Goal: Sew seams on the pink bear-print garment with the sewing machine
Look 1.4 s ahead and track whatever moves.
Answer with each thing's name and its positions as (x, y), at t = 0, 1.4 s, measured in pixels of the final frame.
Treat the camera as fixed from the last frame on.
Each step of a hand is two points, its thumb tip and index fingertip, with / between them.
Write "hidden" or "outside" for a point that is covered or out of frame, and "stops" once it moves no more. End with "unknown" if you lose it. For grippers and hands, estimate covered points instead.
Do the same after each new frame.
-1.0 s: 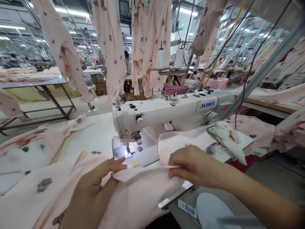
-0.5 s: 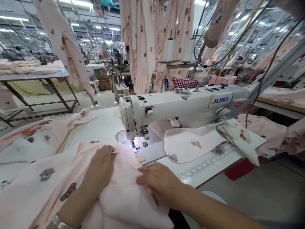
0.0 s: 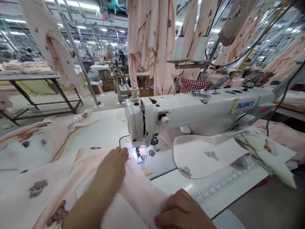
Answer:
pink bear-print garment: (86, 191) (101, 177)
left hand: (124, 155)/(126, 161) (142, 173)/(143, 159)

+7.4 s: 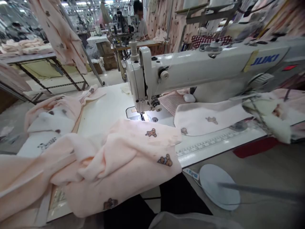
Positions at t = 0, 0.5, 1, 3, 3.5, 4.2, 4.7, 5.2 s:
pink bear-print garment: (102, 165) (122, 155) (119, 150) (105, 151) (107, 150) (107, 145) (104, 148) (104, 147)

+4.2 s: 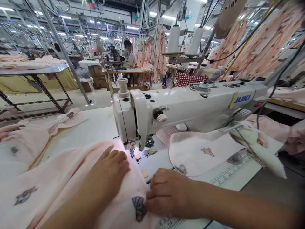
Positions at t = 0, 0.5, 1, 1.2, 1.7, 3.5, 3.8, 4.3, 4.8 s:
pink bear-print garment: (76, 188) (72, 201) (72, 205) (76, 202) (76, 195) outside outside outside outside
left hand: (129, 170)/(130, 172) (134, 227)/(138, 202) (147, 211)/(145, 217) (147, 212)/(143, 216) (150, 216)/(147, 195) (117, 196)/(119, 178) (114, 219)/outside unknown
right hand: (150, 206)/(147, 207) (157, 217)/(151, 213) (151, 224)/(146, 205) (151, 208)/(148, 206) outside/(163, 224) outside outside unknown

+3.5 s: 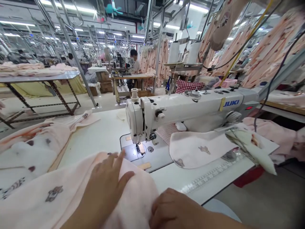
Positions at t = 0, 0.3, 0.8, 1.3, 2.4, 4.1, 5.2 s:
pink bear-print garment: (81, 194) (78, 204) (82, 207) (86, 210) (90, 185) (99, 153) (98, 158)
left hand: (128, 178)/(129, 165) (129, 185)/(131, 195) unknown
right hand: outside (153, 228)/(168, 204) unknown

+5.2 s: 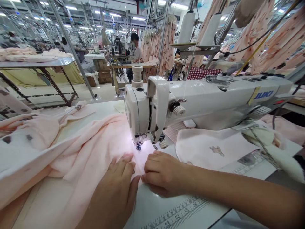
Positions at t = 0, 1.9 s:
pink bear-print garment: (88, 162) (91, 153)
left hand: (136, 178)/(138, 166) (129, 152)/(132, 152)
right hand: (148, 183)/(147, 180) (152, 145)/(155, 146)

